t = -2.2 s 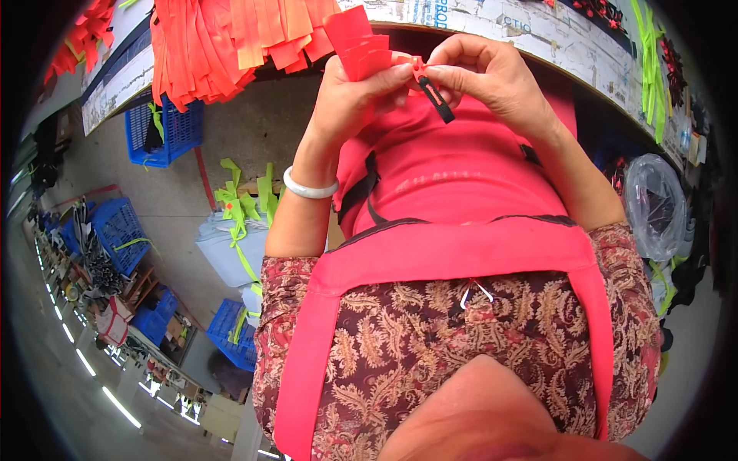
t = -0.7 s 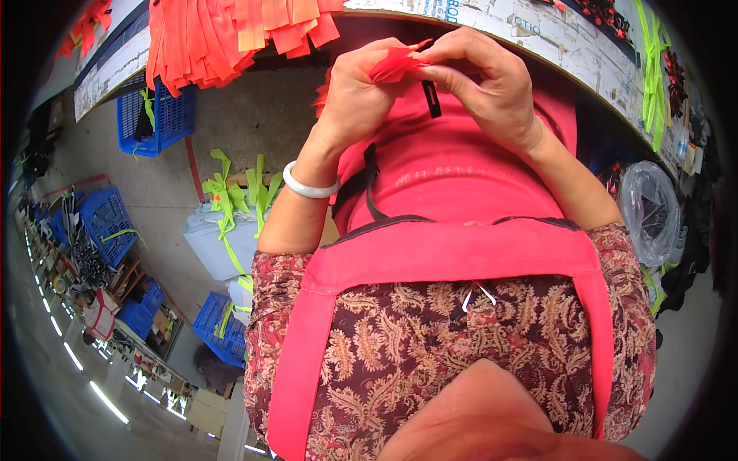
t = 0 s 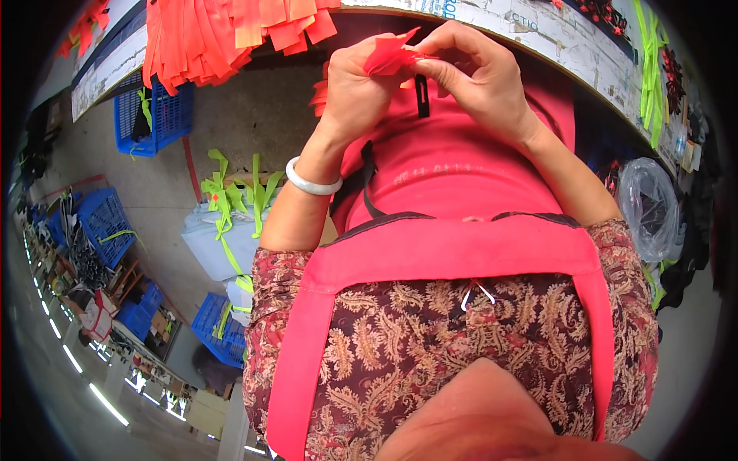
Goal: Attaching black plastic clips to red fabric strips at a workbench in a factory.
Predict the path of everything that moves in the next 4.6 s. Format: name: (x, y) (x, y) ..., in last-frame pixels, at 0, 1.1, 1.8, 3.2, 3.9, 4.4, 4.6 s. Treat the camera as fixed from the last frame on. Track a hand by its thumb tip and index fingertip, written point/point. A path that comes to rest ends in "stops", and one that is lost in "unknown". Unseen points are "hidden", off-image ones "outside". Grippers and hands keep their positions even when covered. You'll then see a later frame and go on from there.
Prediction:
bundle of red fabric strips: (386, 58) (433, 87) (425, 20) (372, 61) (395, 25) (445, 78) (430, 41)
black plastic clip: (422, 96) (454, 50) (441, 82) hidden hidden hidden hidden
red fabric strip: (415, 55) (460, 64) (461, 48) outside stops
red fabric strip: hidden hidden hidden (431, 7) (433, 22) (464, 76) (466, 52)
left hand: (412, 60)/(418, 56) (459, 31)/(466, 31) (463, 33)/(462, 26) (394, 22)/(417, 25) (427, 31)/(419, 19) (456, 78)/(472, 59) (461, 42)/(458, 46)
right hand: (423, 65)/(421, 57) (466, 22)/(472, 27) (444, 64)/(441, 60) outside (459, 24)/(444, 24) (445, 58)/(443, 70) (479, 4)/(482, 0)

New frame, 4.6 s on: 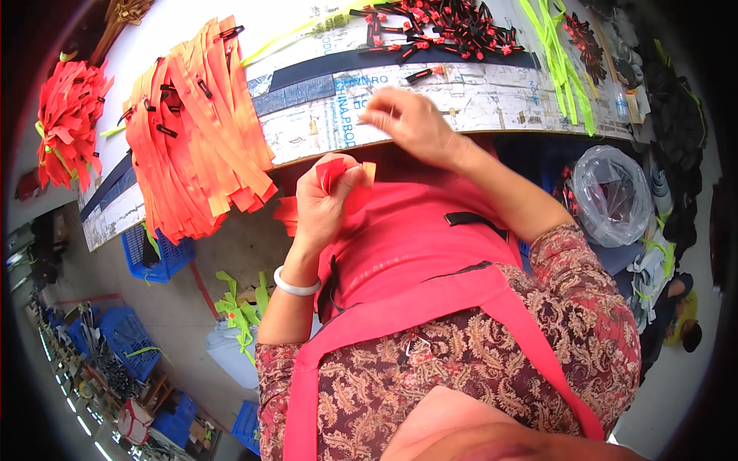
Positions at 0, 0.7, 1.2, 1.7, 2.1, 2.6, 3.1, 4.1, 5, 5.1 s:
bundle of red fabric strips: (337, 179) (361, 194) (365, 194) (368, 191) (338, 155) (333, 158) (342, 168) (331, 171) (315, 178) (301, 180)
handful of black clips: hidden (428, 58) (408, 46) (444, 14) (424, 58) (429, 79) (386, 134) (389, 135) (383, 144) (391, 136)
red fabric strip: (367, 174) (382, 198) (383, 206) (383, 204) (362, 165) (352, 170) (358, 160) (351, 161) (345, 171) (348, 167)
left hand: (360, 168)/(360, 172) (384, 192)/(380, 195) (388, 192)/(385, 195) (389, 189)/(387, 192) (354, 147)/(361, 146) (356, 151)/(357, 148) (365, 167)/(365, 161) (349, 167)/(356, 159) (337, 177)/(341, 166) (330, 178)/(335, 169)
right hand: (366, 121)/(371, 112) (424, 68)/(428, 51) (404, 51)/(407, 42) outside (411, 28)/(399, 42) (419, 46)/(419, 66) (365, 156)/(371, 152) (362, 156)/(357, 158) (354, 165)/(353, 166) (356, 160)/(352, 158)

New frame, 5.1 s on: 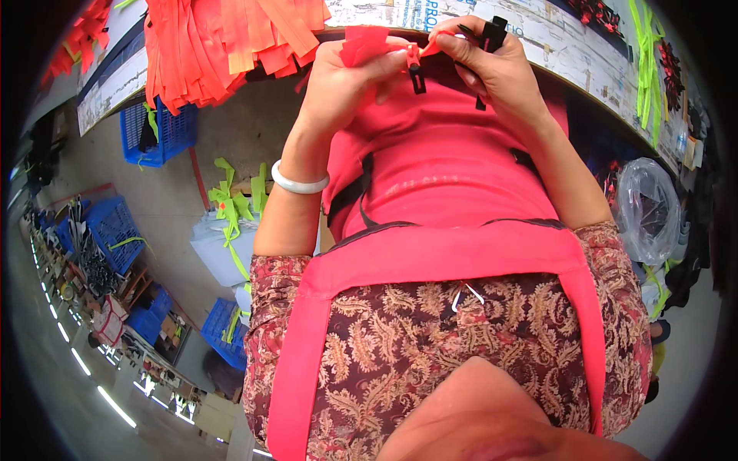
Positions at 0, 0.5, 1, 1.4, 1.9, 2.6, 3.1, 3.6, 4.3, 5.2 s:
bundle of red fabric strips: (363, 48) (359, 53) (365, 48) (379, 69) (385, 79) (389, 92) (385, 86) (389, 70) (395, 59) (429, 102)
handful of black clips: (490, 37) (472, 47) (478, 43) (475, 68) (473, 85) (464, 96) (463, 85) (474, 65) (489, 61) (488, 43)
black plastic clip: (416, 77) (412, 85) (423, 79) (412, 81) (416, 91) (412, 99) (411, 98) (420, 92) (422, 86) (449, 66)
red fabric strip: (427, 50) (412, 60) (413, 53) (411, 59) (419, 69) (416, 80) (412, 74) (416, 61) (444, 79) (469, 76)
left hand: (403, 54)/(409, 48) (400, 58)/(407, 56) (405, 56)/(411, 56) (414, 68)/(414, 60) (415, 77)/(425, 65) (407, 86)/(422, 73) (408, 81)/(420, 71) (416, 74)/(420, 66) (422, 63)/(429, 59) (451, 52)/(466, 51)
right hand: (440, 45)/(432, 44) (429, 64)/(428, 65) (427, 59)/(425, 65) (425, 72)/(420, 55) (425, 82)/(424, 63) (423, 93)/(421, 72) (420, 88)/(418, 70) (423, 73)/(423, 58) (454, 63)/(448, 67) (466, 41)/(469, 44)

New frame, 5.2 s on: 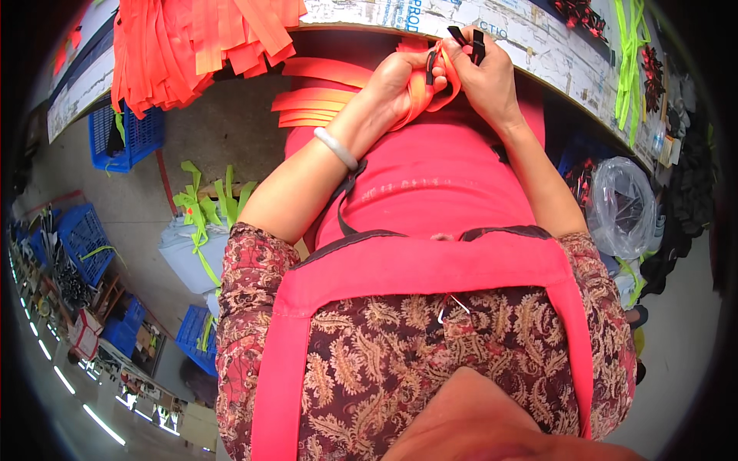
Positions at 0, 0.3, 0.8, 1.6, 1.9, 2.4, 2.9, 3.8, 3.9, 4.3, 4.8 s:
bundle of red fabric strips: (406, 104) (410, 103) (397, 58) (388, 57) (389, 59) (365, 56) (369, 56) (360, 77) (361, 82) (375, 100) (319, 84)
handful of black clips: (473, 45) (463, 42) (509, 67) (487, 90) (495, 84) (488, 70) (466, 84) (462, 86) (460, 87) (499, 54) (430, 10)
black plastic clip: (430, 67) (431, 67) (423, 89) (438, 92) (433, 89) (414, 93) (407, 98) (393, 107) (394, 111) (416, 123) (378, 81)
red fabric strip: (450, 78) (442, 80) (446, 85) (435, 75) (438, 67) (427, 71) (419, 76) (403, 86) (403, 89) (421, 75) (378, 15)
left hand: (433, 53)/(448, 52) (432, 50)/(443, 50) (435, 55)/(435, 49) (429, 67)/(430, 63) (435, 71)/(434, 65) (415, 67)/(418, 61) (417, 61)/(417, 58) (408, 88)/(406, 84) (407, 93)/(404, 89) (414, 113)/(410, 102) (356, 85)/(354, 75)
right hand: (450, 42)/(453, 45) (440, 34)/(447, 39) (464, 63)/(458, 63) (438, 84)/(436, 74) (448, 70)/(445, 71) (435, 66)/(434, 66) (417, 81)/(424, 67) (414, 88)/(412, 92) (413, 89)/(412, 95) (454, 41)/(449, 55) (372, 23)/(388, 39)

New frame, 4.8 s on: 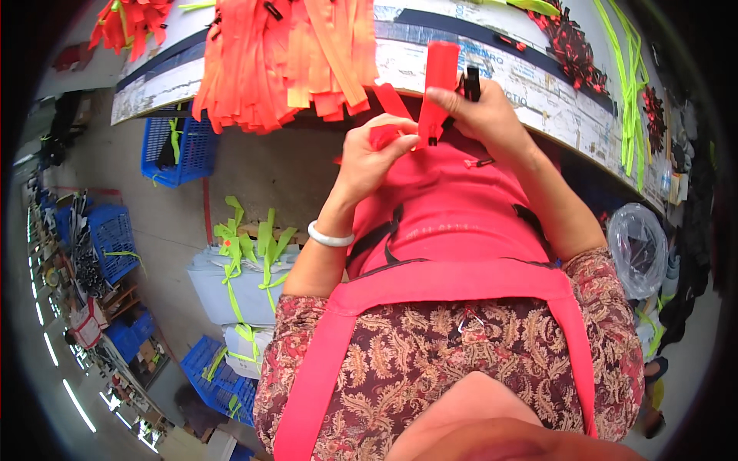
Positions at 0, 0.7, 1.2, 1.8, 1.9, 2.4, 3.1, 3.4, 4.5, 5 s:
bundle of red fabric strips: (385, 136) (343, 118) (371, 120) (414, 134) (418, 136) (418, 140) (398, 135) (421, 159) (412, 141) (384, 129)
handful of black clips: (470, 84) (391, 140) (474, 151) (486, 134) (480, 127) (464, 126) (465, 134) (460, 128) (470, 122) (484, 119)
black plastic clip: hidden hidden hidden (454, 130) (449, 122) (439, 131) (439, 138) (442, 142) (452, 158) (429, 145)
red fabric strip: (438, 86) (351, 78) (351, 78) (351, 78) (351, 78) (351, 78) hidden hidden hidden hidden
red fabric strip: hidden hidden hidden hidden hidden hidden (415, 168) (418, 161) (430, 137) (432, 132)
left hand: (413, 140)/(412, 133) (361, 89)/(375, 85) (384, 110)/(402, 108) (436, 148)/(439, 151) (439, 153)/(440, 156) (438, 156)/(440, 160) (424, 145)/(425, 141) (430, 154)/(432, 143) (430, 142)/(435, 140) (415, 134)/(420, 124)
right hand: (432, 92)/(441, 105) (373, 168)/(385, 157) (468, 160)/(467, 150) (457, 145)/(451, 145) (451, 134)/(442, 127) (440, 140)/(434, 138) (442, 146)/(437, 144) (437, 146)/(437, 149) (442, 132)/(437, 135) (462, 120)/(457, 130)

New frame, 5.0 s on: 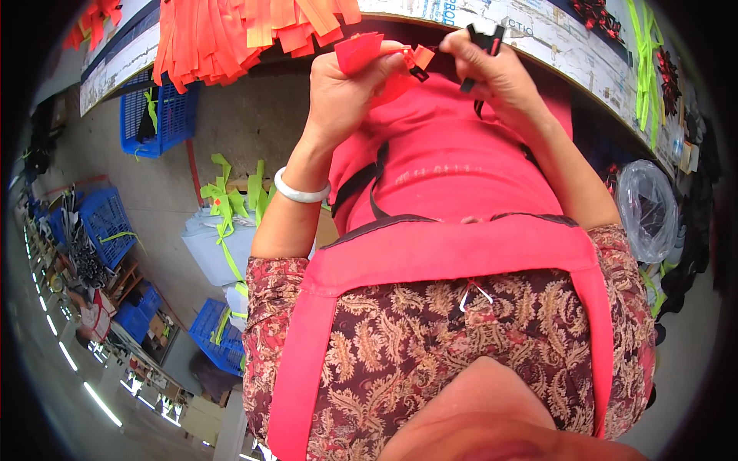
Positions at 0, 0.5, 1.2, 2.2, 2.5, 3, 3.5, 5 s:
bundle of red fabric strips: (360, 55) (349, 43) (350, 45) (355, 39) (373, 65) (378, 72) (378, 82) (373, 63)
handful of black clips: (484, 43) (478, 38) (467, 42) (472, 39) (477, 63) (483, 80) (468, 85) (468, 65)
black plastic clip: (417, 71) (412, 78) (411, 92) (418, 71) (416, 86) (413, 88) (410, 98) (413, 98)
red fabric strip: (420, 56) (422, 47) (412, 63) (408, 48) (411, 60) (410, 63) (408, 72) (407, 66)
left hand: (399, 59)/(404, 47) (397, 49)/(405, 44) (400, 57)/(407, 56) (403, 53)/(407, 51) (410, 69)/(412, 57) (414, 75)/(419, 62) (405, 80)/(416, 66) (408, 74)/(412, 64)
right hand: (457, 42)/(451, 55) (433, 43)/(424, 42) (427, 65)/(424, 70) (423, 54)/(419, 56) (422, 69)/(417, 52) (419, 80)/(423, 59) (409, 82)/(413, 66) (420, 74)/(419, 62)

